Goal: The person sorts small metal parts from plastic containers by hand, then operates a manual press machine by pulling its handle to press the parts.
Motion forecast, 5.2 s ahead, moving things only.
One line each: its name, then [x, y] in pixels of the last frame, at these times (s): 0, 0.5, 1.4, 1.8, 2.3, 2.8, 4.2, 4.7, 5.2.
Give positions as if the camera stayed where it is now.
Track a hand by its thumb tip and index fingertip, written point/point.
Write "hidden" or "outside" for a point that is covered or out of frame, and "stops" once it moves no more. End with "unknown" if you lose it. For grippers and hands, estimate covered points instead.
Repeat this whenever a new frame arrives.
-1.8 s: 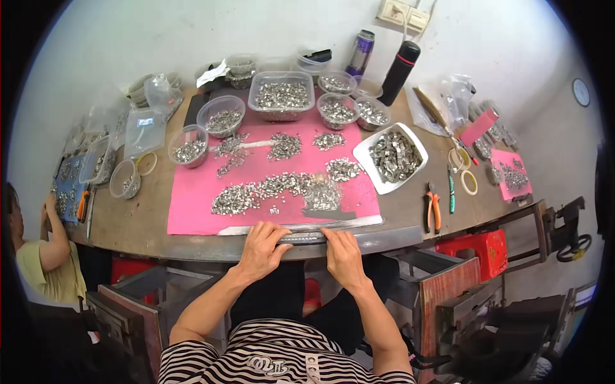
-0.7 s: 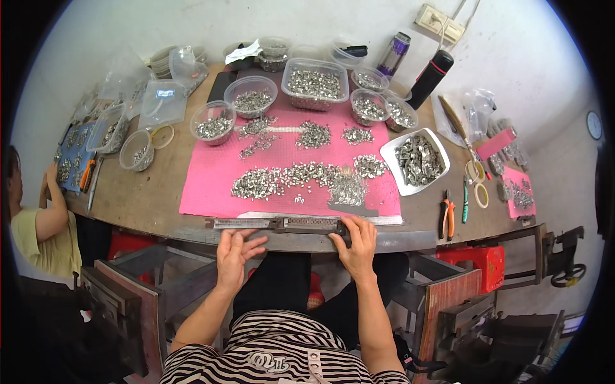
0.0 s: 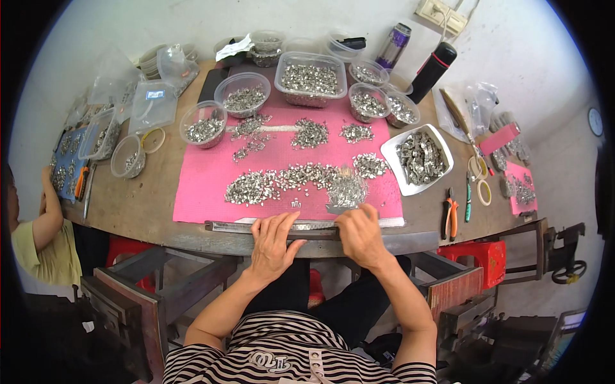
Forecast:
handful of small metal parts: hidden hidden hidden hidden [360, 107] [381, 115] [375, 198] stops
left hand: [302, 242]/[295, 212] [309, 240]/[309, 213] [349, 170]/[356, 161] [345, 165]/[352, 159] [344, 163]/[351, 157] [340, 161]/[347, 155] [350, 165]/[356, 161] unknown
right hand: [344, 224]/[340, 219] [392, 196]/[391, 189] [391, 127]/[393, 119] [350, 102]/[355, 104] [355, 97]/[362, 105] [378, 108]/[375, 122] [397, 173]/[378, 191] [411, 175]/[385, 189] [430, 186]/[399, 176]

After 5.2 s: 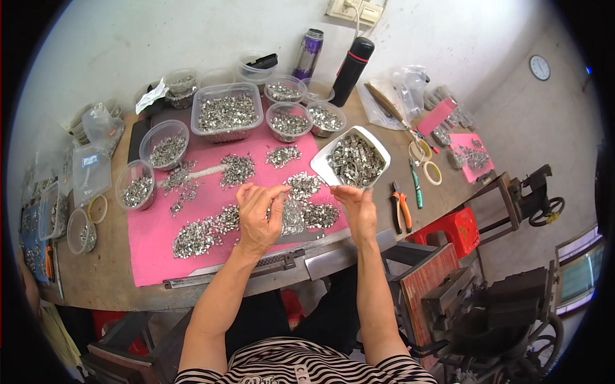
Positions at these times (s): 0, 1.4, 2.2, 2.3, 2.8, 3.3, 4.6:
left hand: [282, 194]/[288, 188] [284, 197]/[290, 191] [314, 237]/[316, 235] [315, 237]/[316, 235] [284, 232]/[282, 232] [272, 260]/[270, 257] [270, 258]/[271, 253]
right hand: [371, 188]/[337, 186] [327, 188]/[329, 187] [330, 190]/[329, 187] [324, 188]/[326, 187] [325, 183]/[326, 184] [324, 231]/[325, 229] [286, 260]/[284, 255]

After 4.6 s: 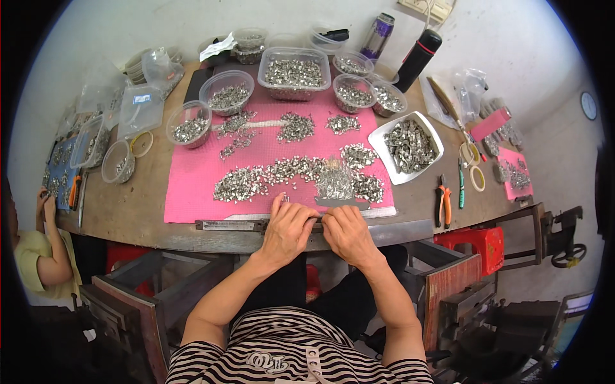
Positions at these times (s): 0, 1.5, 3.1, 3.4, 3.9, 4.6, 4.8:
left hand: [311, 220]/[314, 214] [320, 200]/[320, 199] [298, 233]/[289, 203] [260, 200]/[258, 197] [278, 195]/[278, 189] [276, 197]/[276, 193] [272, 191]/[272, 187]
right hand: [327, 225]/[327, 219] [363, 214]/[365, 212] [335, 217]/[334, 212] [303, 198]/[300, 194] [295, 195]/[290, 191] stops

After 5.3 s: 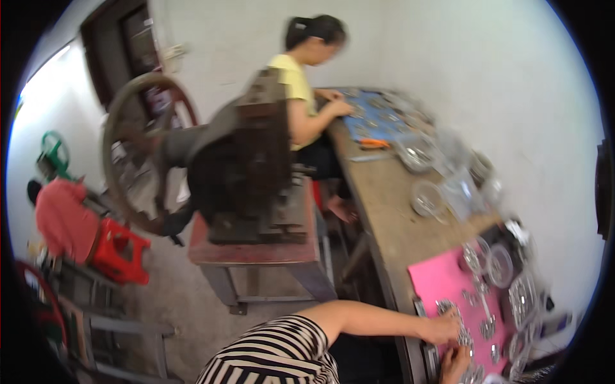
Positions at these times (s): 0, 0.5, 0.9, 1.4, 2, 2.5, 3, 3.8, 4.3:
left hand: [447, 340]/[447, 340] [451, 328]/[451, 326] [447, 335]/[449, 333] [436, 337]/[437, 335] [421, 345]/[427, 343] [425, 347]/[431, 341] [432, 325]/[446, 320] [434, 324]/[435, 323] [432, 325]/[434, 323]
right hand: [451, 350]/[455, 350] [455, 336]/[460, 333] [448, 346]/[452, 346] [445, 346]/[448, 346] [423, 352]/[430, 352] [433, 351]/[439, 348] [440, 344]/[444, 338] [437, 340]/[441, 340] [428, 355]/[433, 354]

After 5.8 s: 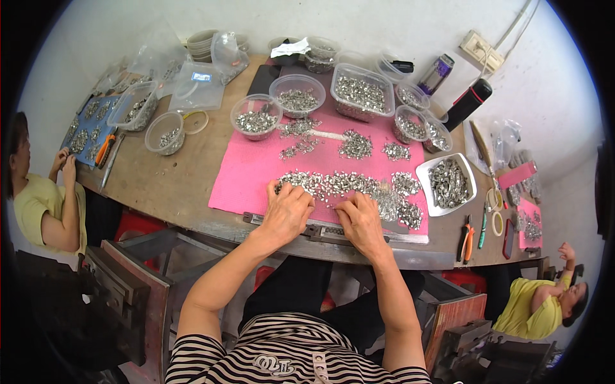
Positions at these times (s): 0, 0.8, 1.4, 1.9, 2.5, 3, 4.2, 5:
left hand: [310, 208]/[310, 206] [334, 234]/[335, 229] [323, 209]/[322, 205] [323, 205]/[321, 203] [315, 211]/[314, 209] [334, 232]/[335, 229] [319, 200]/[319, 197] [346, 239]/[346, 233]
right hand: [340, 211]/[339, 207] [344, 214]/[347, 211] [347, 238]/[349, 233] [348, 235]/[348, 231] [335, 207]/[337, 204] [353, 223]/[356, 220] [328, 200]/[330, 198] [361, 239]/[364, 236]

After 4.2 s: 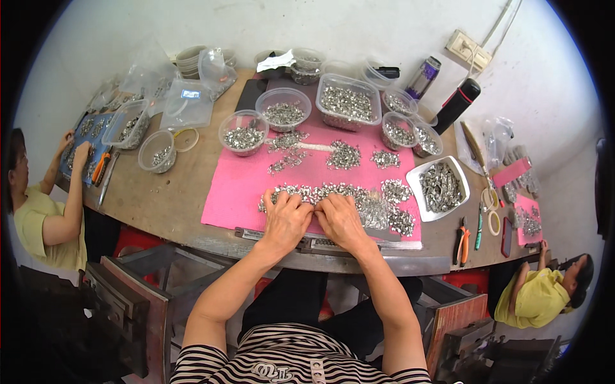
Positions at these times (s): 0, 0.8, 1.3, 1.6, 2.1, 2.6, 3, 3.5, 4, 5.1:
long dark metal jig: [307, 241] [307, 241] [305, 243] [307, 243] [308, 254] [305, 243] stops
left hand: [310, 212]/[309, 209] [337, 249]/[338, 244] [341, 247]/[341, 239] [329, 249]/[325, 234] [306, 259]/[301, 251] [312, 246]/[308, 232] [317, 242]/[322, 219] [327, 251]/[331, 227] [339, 229]/[333, 196] [324, 221]/[326, 216]
right hand: [318, 212]/[320, 209] [352, 249]/[355, 245] [361, 245]/[364, 243] [364, 251]/[371, 243] [355, 264]/[367, 256] [363, 257]/[368, 243] [365, 232]/[367, 218] [341, 211]/[340, 195] [341, 224]/[337, 204] [336, 225]/[338, 221]

